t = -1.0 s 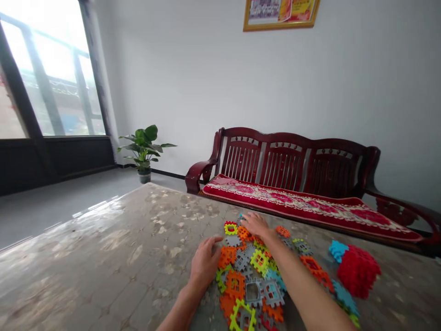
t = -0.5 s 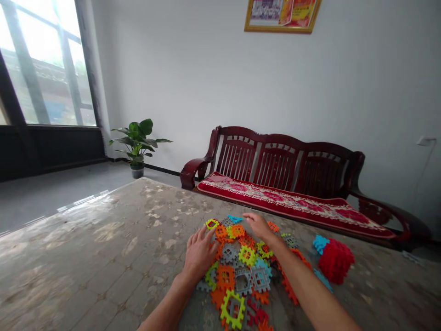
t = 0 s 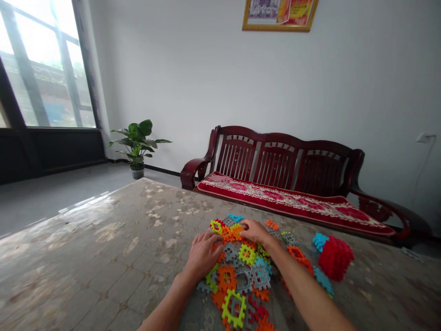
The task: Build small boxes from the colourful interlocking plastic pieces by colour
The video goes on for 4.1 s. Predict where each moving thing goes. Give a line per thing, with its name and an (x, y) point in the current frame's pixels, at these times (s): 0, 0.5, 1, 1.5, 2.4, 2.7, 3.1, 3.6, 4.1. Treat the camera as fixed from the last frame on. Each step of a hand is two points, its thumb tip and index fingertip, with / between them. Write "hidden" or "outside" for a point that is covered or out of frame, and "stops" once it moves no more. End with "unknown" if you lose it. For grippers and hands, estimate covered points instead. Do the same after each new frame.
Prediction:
solid red piece: hidden hidden (244, 233) (241, 235) (294, 243) (294, 247) (298, 258) (299, 260) (339, 237)
red frame piece: (216, 223) (216, 223) (216, 223) (217, 224) (224, 226) (250, 246) stops
solid lime piece: (236, 227) (237, 240) (236, 258) stops
left hand: (220, 246)/(224, 242) (224, 248)/(228, 245) (212, 233)/(217, 232) (211, 232)/(215, 217) (225, 232)/(221, 219) (253, 254)/(251, 235) (214, 238)/(213, 228) (205, 240)/(207, 234) (206, 240)/(209, 235)
right hand: (242, 235)/(240, 229) (243, 244)/(240, 240) (245, 240)/(244, 233) (239, 249)/(241, 233) (296, 244)/(297, 235) (299, 249)/(299, 237) (309, 257)/(299, 246) (297, 264)/(300, 247) (338, 244)/(335, 223)

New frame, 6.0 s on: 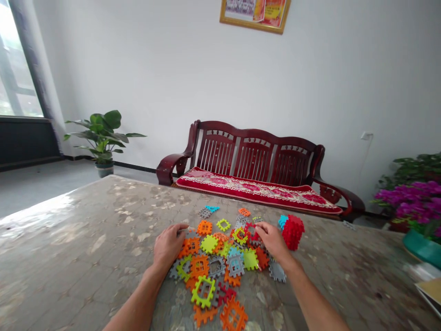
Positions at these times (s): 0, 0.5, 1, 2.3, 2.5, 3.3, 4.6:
red frame piece: (252, 231) (263, 238) (262, 239) (303, 213) (306, 237) (306, 237) (309, 248)
right hand: (256, 227)/(252, 228) (263, 244)/(259, 230) (264, 248)/(258, 230) (300, 217)/(298, 206) (298, 222)/(294, 210) (305, 228)/(302, 221) (307, 252)/(304, 241)

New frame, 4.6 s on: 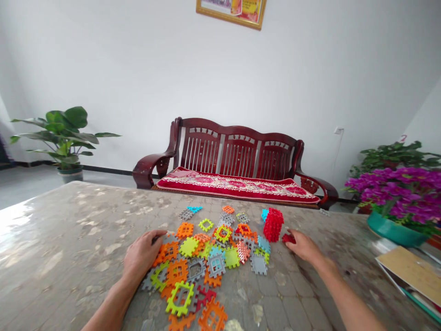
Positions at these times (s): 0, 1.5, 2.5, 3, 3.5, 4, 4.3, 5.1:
red frame piece: (289, 239) (278, 212) hidden hidden hidden hidden hidden hidden
red window piece: (205, 297) (205, 297) (205, 297) (205, 297) (205, 297) (205, 297) (205, 297) (225, 245)
solid lime piece: (189, 246) (189, 246) (189, 246) (187, 223) (184, 220) stops
lime frame piece: (180, 298) (180, 298) (184, 287) (177, 263) (171, 243) stops
orange window piece: (213, 317) (213, 317) (213, 317) (213, 317) (214, 293) (205, 266) stops
left hand: (162, 236)/(165, 234) (161, 237)/(165, 235) (193, 316)/(205, 261) (191, 249)/(199, 232) (217, 311)/(224, 268) (171, 234)/(174, 222) (149, 237)/(149, 228) (156, 237)/(160, 229)
right hand: (287, 243)/(285, 232) (278, 218)/(273, 201) (243, 250)/(238, 242) (244, 253)/(238, 244) (242, 245)/(241, 236) (243, 255)/(233, 255) (243, 254)/(234, 255) (232, 249)/(225, 241)

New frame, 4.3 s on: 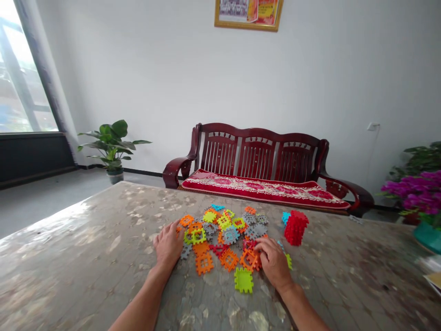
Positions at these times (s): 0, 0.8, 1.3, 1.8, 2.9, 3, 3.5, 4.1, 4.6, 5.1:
red window piece: (250, 244) (247, 243) (248, 248) (254, 240) (285, 218) (294, 214) (302, 214) (302, 216) hidden hidden
left hand: (181, 229)/(180, 222) (186, 231)/(188, 224) stops
right hand: (264, 253)/(255, 253) (253, 247)/(246, 239) (255, 248)/(251, 248) (260, 241)/(259, 235) (293, 224)/(292, 223) (302, 219)/(301, 218) (312, 219)/(310, 218) (311, 224)/(319, 217) (287, 238)/(315, 230) (289, 236)/(312, 228)

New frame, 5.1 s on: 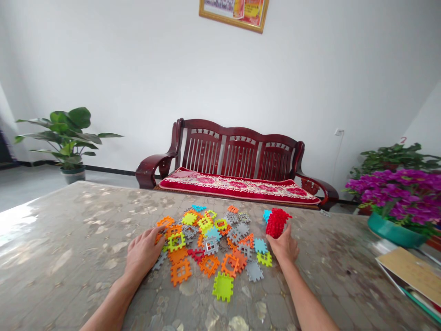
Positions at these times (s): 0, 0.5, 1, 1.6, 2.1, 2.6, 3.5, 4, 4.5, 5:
stack of red pieces: (277, 223) (285, 224) (295, 222) (296, 217) stops
lime frame piece: (176, 242) (176, 242) (176, 242) (176, 242) (176, 242) (176, 242) (198, 246) (200, 246) hidden hidden
left hand: (162, 236)/(164, 229) (162, 235)/(164, 229) (161, 235)/(164, 229) (161, 235)/(162, 229) (161, 236)/(163, 230) (162, 236)/(164, 229) (181, 245)/(183, 243) (173, 234)/(176, 233) (197, 252)/(202, 245) (184, 252)/(194, 254)
right hand: (270, 233)/(291, 224) (277, 233)/(297, 228) (288, 232)/(304, 229) (287, 226)/(303, 225) (287, 225)/(302, 225) (294, 234)/(307, 228) (247, 239)/(246, 233) (246, 241)/(244, 232) (253, 238)/(250, 231) (240, 242)/(235, 240)

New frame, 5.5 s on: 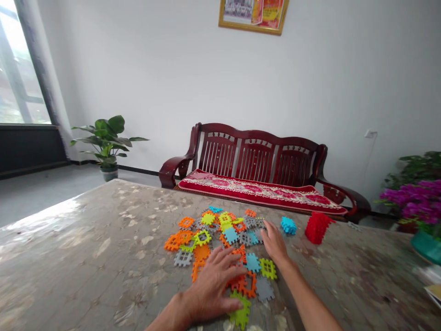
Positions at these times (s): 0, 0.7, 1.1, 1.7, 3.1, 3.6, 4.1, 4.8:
grey window piece: (262, 235) (262, 235) (262, 235) (277, 239) (281, 245) (286, 243) stops
solid grey piece: hidden (258, 254) (258, 254) (258, 254) (258, 254) (258, 254) (266, 246) (269, 247)
solid lime square piece: (240, 311) (228, 267) (224, 270) stops
left hand: (240, 306)/(249, 274) (224, 268)/(234, 257) (168, 230)/(168, 223) (178, 230)/(179, 227) (188, 233)/(189, 224) stops
right hand: (263, 230)/(261, 221) (274, 242)/(269, 237) (269, 243)/(268, 233) (281, 243)/(276, 238) (279, 247)/(275, 235) (271, 259)/(259, 237) (269, 253)/(262, 236) (274, 253)/(267, 246)

